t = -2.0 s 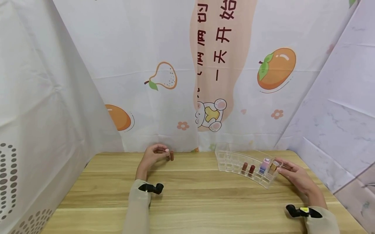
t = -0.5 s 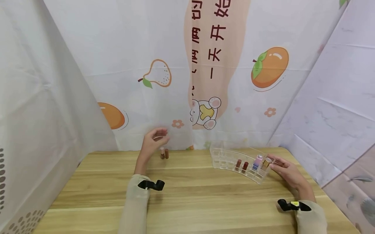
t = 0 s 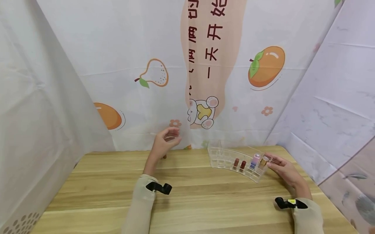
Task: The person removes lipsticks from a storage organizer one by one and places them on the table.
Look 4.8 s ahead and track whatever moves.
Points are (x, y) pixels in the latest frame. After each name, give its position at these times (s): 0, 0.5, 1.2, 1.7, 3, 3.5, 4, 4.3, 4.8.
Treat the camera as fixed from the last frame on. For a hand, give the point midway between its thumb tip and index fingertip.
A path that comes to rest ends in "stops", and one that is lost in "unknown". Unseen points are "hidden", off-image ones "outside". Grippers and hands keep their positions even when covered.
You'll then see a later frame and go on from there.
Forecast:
left hand: (178, 135) (197, 134) (218, 141) (229, 151) (238, 161) stops

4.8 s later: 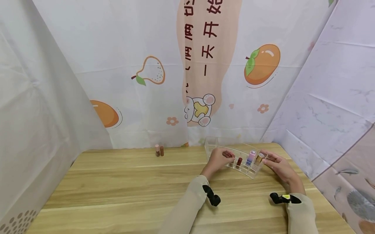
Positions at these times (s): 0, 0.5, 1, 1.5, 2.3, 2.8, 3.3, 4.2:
reddish-brown lipstick: (232, 161) (233, 160) (233, 157) (230, 156) (220, 156) (210, 152) (203, 150) (185, 144)
left hand: (235, 159) (235, 158) (235, 156) (232, 154) (222, 154) (212, 150) (204, 148) (185, 141)

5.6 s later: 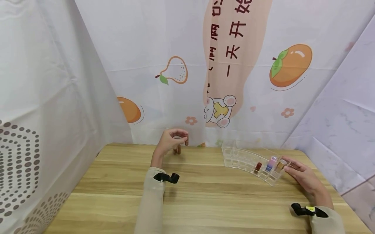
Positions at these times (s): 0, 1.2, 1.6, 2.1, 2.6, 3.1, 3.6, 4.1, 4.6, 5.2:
reddish-brown lipstick: (186, 140) (173, 140) (171, 141) (170, 142) (170, 144) (169, 146) (169, 147) stops
left hand: (186, 137) (172, 137) (168, 138) (168, 139) (168, 141) (167, 143) (167, 145) stops

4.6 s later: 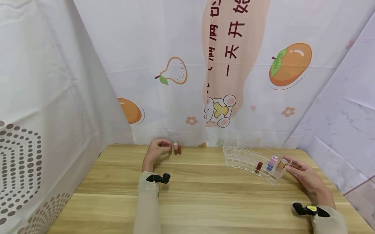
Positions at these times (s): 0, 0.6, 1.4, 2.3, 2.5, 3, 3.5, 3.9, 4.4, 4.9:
left hand: (168, 147) (168, 148) (169, 149) (169, 148) (169, 148) (168, 144) (171, 134) (191, 132) (228, 138) (246, 147)

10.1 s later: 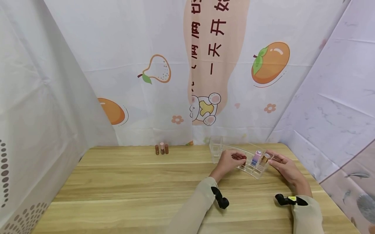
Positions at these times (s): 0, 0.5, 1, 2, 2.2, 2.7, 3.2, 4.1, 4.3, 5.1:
dark red lipstick: (244, 161) (243, 159) (240, 157) (220, 156) (216, 154) (204, 149) (194, 147) (172, 142) (169, 141) (160, 140)
left hand: (246, 160) (245, 158) (242, 156) (221, 153) (217, 151) (204, 147) (193, 144) (171, 139) (167, 138) (157, 138)

